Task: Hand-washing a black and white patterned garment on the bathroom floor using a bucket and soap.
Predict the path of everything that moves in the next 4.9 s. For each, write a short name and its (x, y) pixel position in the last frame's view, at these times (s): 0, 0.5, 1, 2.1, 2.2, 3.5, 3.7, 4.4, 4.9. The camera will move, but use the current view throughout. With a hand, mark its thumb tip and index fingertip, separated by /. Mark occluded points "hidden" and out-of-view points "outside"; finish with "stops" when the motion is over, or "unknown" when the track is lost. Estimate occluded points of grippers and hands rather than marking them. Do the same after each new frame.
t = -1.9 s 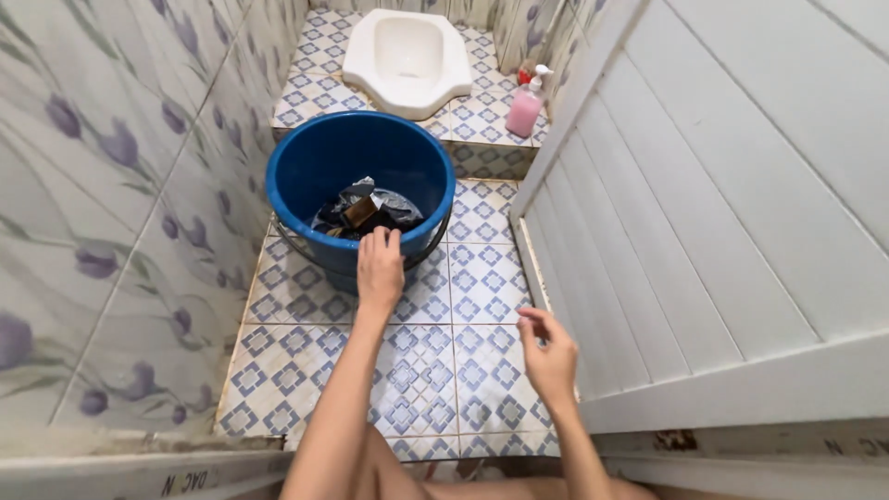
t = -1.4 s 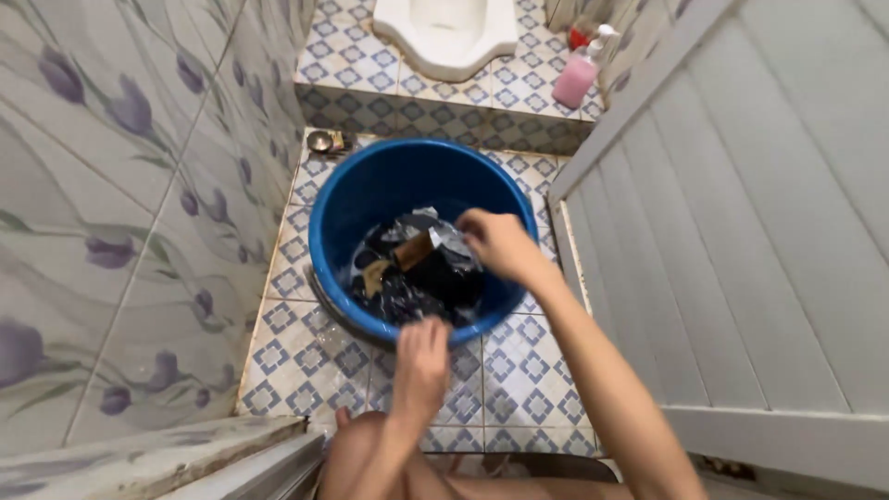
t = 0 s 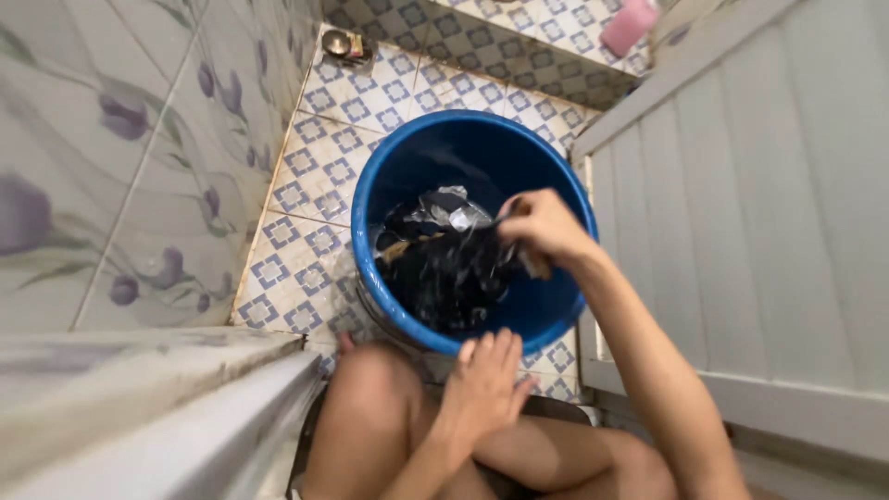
blue plastic bucket: (469, 233) (486, 257) (449, 126) stops
black and white patterned garment: (458, 275) (710, 232) (820, 309) (532, 263) (552, 257) (508, 291) (497, 276) (527, 289) (618, 267)
wooden scrub brush: (533, 258) (845, 172) outside (555, 241) (587, 234) (524, 312) (523, 310) (571, 247) (678, 281)
left hand: (538, 380)/(519, 336) (524, 333)/(521, 317) (473, 202)/(461, 186) (469, 262)/(467, 231) (463, 255)/(461, 237) (458, 290)/(431, 249) (446, 307)/(419, 272) (466, 254)/(459, 248) (497, 239)/(504, 223)
right hand: (504, 231)/(503, 224) outside/(820, 10) outside (516, 265)/(529, 252) (543, 254)/(551, 252) (487, 327)/(505, 320) (500, 330)/(512, 326) (538, 265)/(531, 254) (617, 267)/(618, 253)

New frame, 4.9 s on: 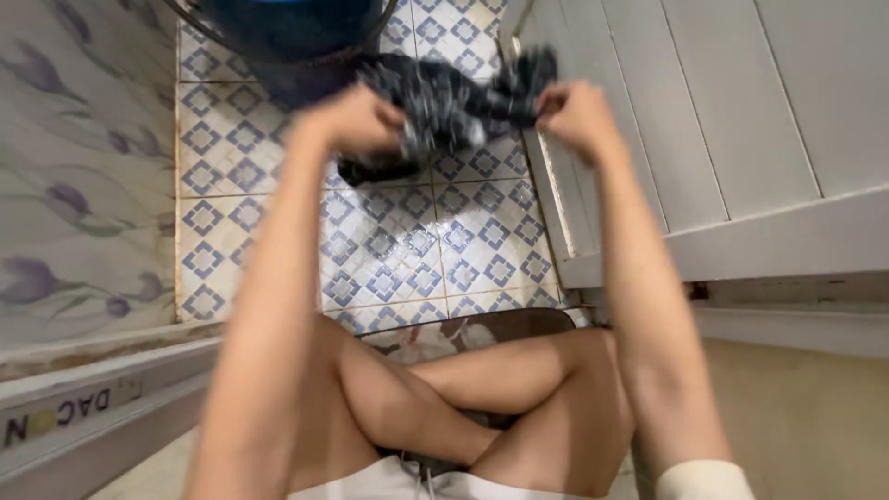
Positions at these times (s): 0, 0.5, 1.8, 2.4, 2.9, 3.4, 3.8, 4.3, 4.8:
black and white patterned garment: (442, 108) (429, 144) (429, 178) (448, 98) (440, 132) (413, 150) (416, 144) (415, 144) (397, 143)
wooden scrub brush: (550, 106) hidden hidden (652, 71) (541, 172) (470, 212) (430, 178) (464, 66) (401, 204)
left hand: (398, 143)/(405, 125) (415, 202)/(405, 197) (328, 126)/(330, 121) unknown
right hand: (540, 126)/(537, 112) (431, 223)/(451, 218) (539, 169)/(559, 162) outside (525, 179)/(524, 171) (456, 216)/(472, 181) (427, 191)/(427, 161) (463, 78)/(454, 63) (408, 208)/(395, 188)

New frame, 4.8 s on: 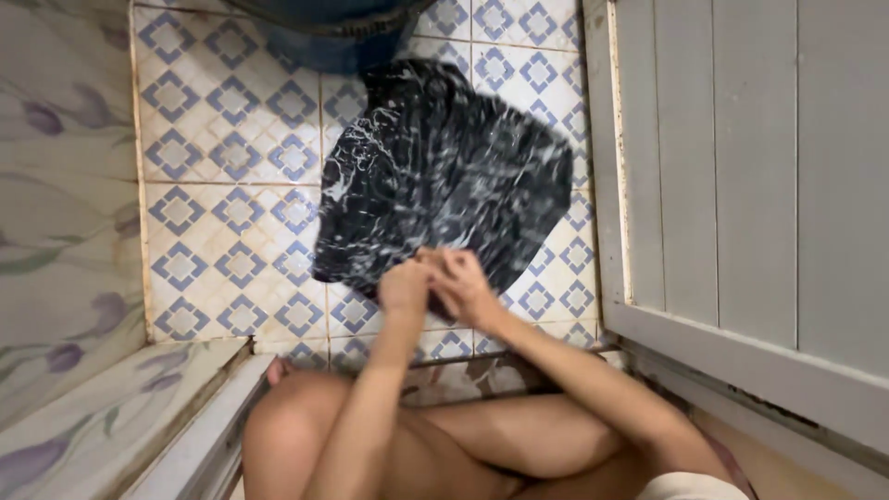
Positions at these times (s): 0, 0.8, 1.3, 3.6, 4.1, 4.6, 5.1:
blue plastic bucket: (333, 31) (333, 31) (333, 31) hidden (316, 42) stops
black and white patterned garment: (442, 181) (448, 172) (449, 150) (449, 172) (429, 167) (421, 162) (429, 163)
wooden scrub brush: (439, 275) (481, 158) (451, 188) (506, 201) (550, 188) (540, 185) (510, 196)
left hand: (423, 277)/(423, 282) (436, 254)/(400, 181) (422, 252)/(386, 155) unknown
right hand: (446, 278)/(435, 255) (482, 187)/(467, 161) (456, 196)/(439, 180) (502, 220)/(504, 192) (530, 209)/(554, 176) (532, 205)/(528, 182) (503, 220)/(498, 204)

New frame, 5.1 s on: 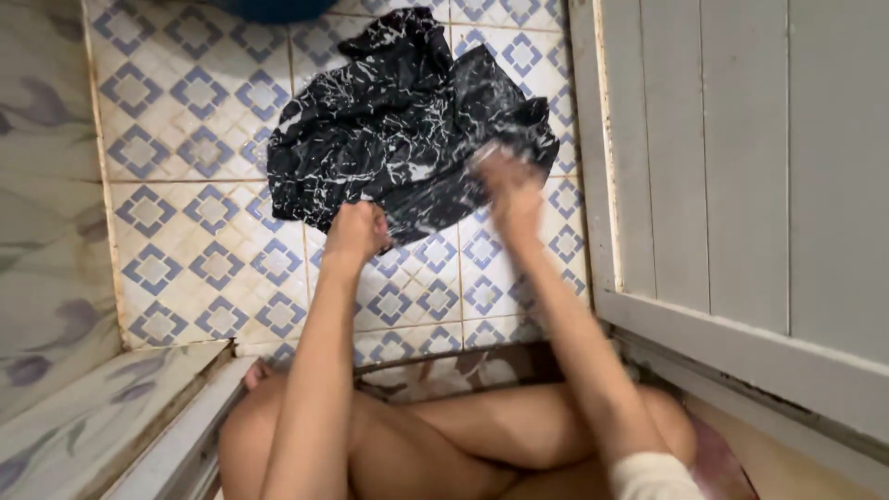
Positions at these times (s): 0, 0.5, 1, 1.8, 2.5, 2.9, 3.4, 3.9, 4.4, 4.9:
black and white patterned garment: (406, 136) (405, 147) (409, 146) (401, 135) (416, 155) (416, 152) (420, 152) (421, 152) (424, 142) (430, 141)
wooden scrub brush: (492, 164) (477, 156) (474, 179) (430, 183) (444, 206) (408, 233) (409, 204) (449, 119) (462, 45) (480, 32)
left hand: (384, 242)/(380, 233) (387, 249)/(372, 228) (388, 250)/(368, 225) (398, 252)/(376, 210) (442, 285)/(438, 279) (415, 251)/(354, 184) (422, 261)/(350, 183) (408, 233)/(356, 184) (419, 231)/(354, 178) (425, 226)/(359, 172)
right hand: (486, 189)/(479, 173) (480, 178)/(469, 158) (486, 210)/(477, 184) (448, 200)/(453, 167) (462, 212)/(448, 195) (432, 232)/(414, 217) (432, 207)/(422, 187) (464, 146)/(450, 111) (477, 85)/(465, 53) (485, 76)/(474, 40)

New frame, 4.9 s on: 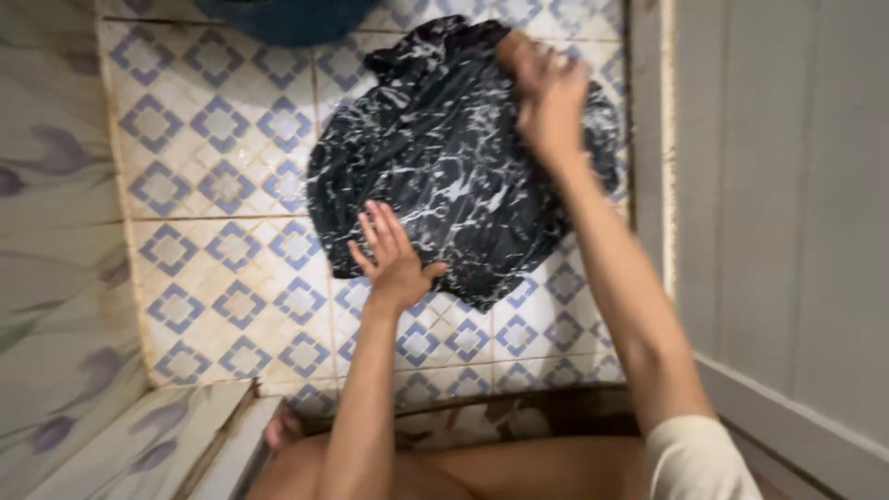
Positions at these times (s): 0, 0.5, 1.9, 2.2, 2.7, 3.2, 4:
black and white patterned garment: (456, 164) (454, 163) (463, 174) (454, 166) (451, 160) (458, 185) (468, 212)
wooden scrub brush: (518, 56) (535, 41) (417, 153) (417, 48) (390, 47) (497, 237) (452, 77)
left hand: (447, 264)/(377, 205) (447, 261)/(375, 205) (424, 280)/(316, 221) (428, 283)/(322, 217) (425, 278)/(317, 210) (417, 284)/(328, 207) (363, 163)/(336, 128)
right hand: (522, 104)/(511, 65) (537, 81)/(527, 37) (455, 172)/(426, 148) (439, 108)/(409, 85) (419, 107)/(383, 80) (525, 265)/(499, 233) (450, 99)/(445, 63)

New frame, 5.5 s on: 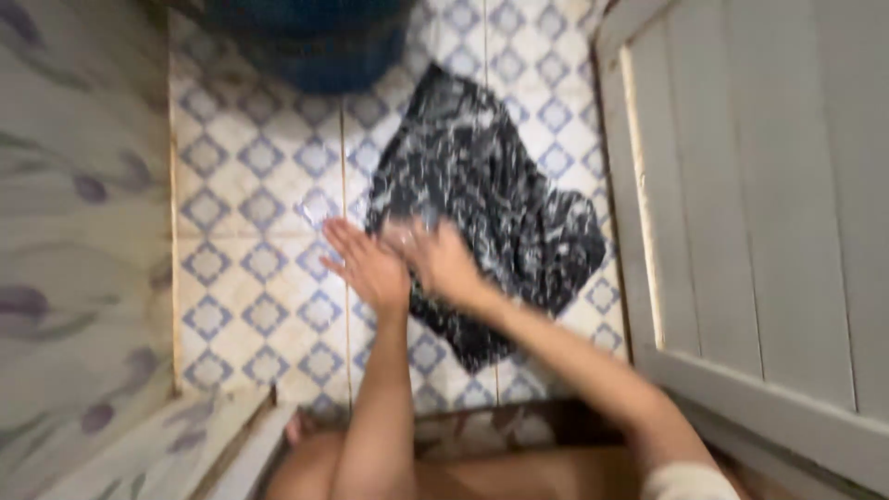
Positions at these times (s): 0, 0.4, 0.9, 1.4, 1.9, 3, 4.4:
black and white patterned garment: (475, 219) (482, 214) (473, 192) (457, 203) (458, 210) (468, 207) (459, 208)
wooden scrub brush: (403, 236) (521, 110) (561, 125) (455, 246) (440, 278) (434, 293) (515, 260)
left hand: (372, 228)/(334, 211) (383, 233)/(351, 213) (415, 238)/(383, 218) (400, 223)/(363, 201) (404, 245)/(374, 220) (389, 247)/(366, 225) (402, 250)/(375, 218)
right hand: (421, 237)/(396, 213) (523, 143)/(516, 105) (552, 160)/(538, 130) (484, 281)/(468, 248) (461, 302)/(448, 273) (440, 313)/(449, 286) (507, 289)/(529, 263)

